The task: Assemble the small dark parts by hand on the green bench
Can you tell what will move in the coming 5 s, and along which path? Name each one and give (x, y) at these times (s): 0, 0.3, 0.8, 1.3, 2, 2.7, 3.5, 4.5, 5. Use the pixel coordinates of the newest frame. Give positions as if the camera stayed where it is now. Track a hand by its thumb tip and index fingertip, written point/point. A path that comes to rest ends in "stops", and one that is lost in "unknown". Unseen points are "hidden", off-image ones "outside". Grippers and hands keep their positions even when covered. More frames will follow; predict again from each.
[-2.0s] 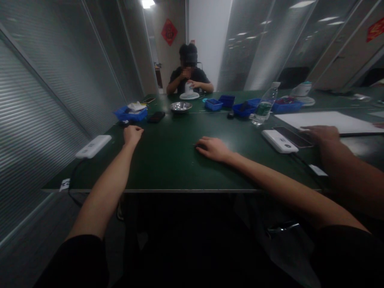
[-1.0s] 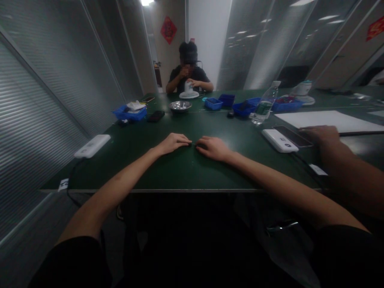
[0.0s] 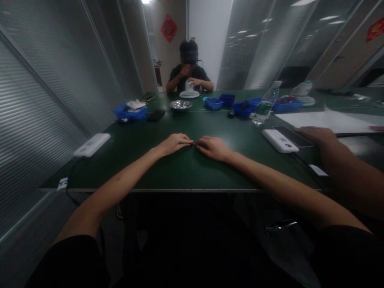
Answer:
small black clip part: hidden hidden hidden hidden (144, 129) (159, 130) (190, 144) stops
left hand: (189, 146)/(195, 143) (191, 146)/(196, 144) (192, 147)/(199, 146) (191, 147)/(198, 140) (145, 131)/(146, 128) (157, 133)/(157, 130) (187, 145)/(192, 143) (189, 145)/(195, 144) (189, 146)/(195, 144)

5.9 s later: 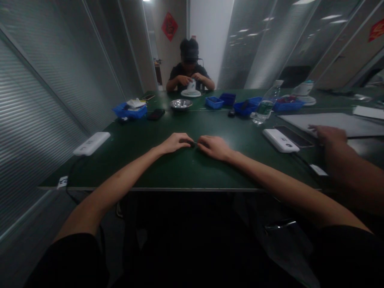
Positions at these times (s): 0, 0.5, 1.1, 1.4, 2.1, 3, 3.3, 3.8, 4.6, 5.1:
small black clip part: hidden hidden hidden (141, 127) (175, 136) (191, 144) (191, 144) (193, 144) stops
left hand: (190, 146)/(194, 144) (193, 148)/(197, 144) (164, 132)/(166, 130) (142, 130)/(141, 127) (174, 138)/(175, 135) (190, 146)/(192, 144) (190, 146)/(192, 144) (193, 148)/(196, 145) (192, 148)/(197, 139) (195, 150)/(199, 147)

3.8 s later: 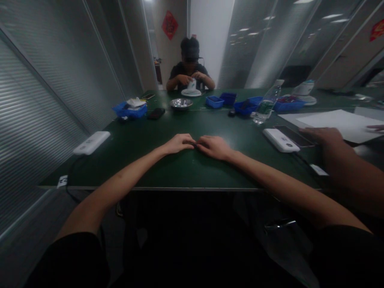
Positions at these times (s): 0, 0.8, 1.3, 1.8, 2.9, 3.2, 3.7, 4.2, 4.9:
small dark base part: (196, 145) (197, 143) (198, 144) (165, 130) hidden hidden hidden hidden hidden
small black clip part: (194, 144) (195, 143) (196, 144) (163, 130) hidden hidden hidden hidden hidden
left hand: (194, 148)/(197, 145) (193, 147)/(197, 139) (196, 150)/(199, 147) (165, 132)/(166, 130) (140, 130)/(133, 129) (137, 130)/(135, 128) (140, 131)/(137, 130) (144, 130)/(138, 128) (136, 128)/(136, 125)
right hand: (199, 147)/(198, 146) (202, 142)/(203, 142) stops

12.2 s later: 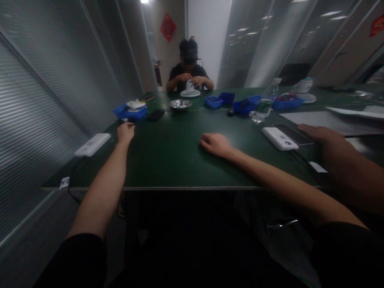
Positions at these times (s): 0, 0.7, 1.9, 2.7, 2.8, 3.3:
small dark plastic part: hidden (146, 124) (190, 144) stops
left hand: (134, 128)/(133, 125) (147, 126)/(146, 122) (188, 147)/(190, 143) stops

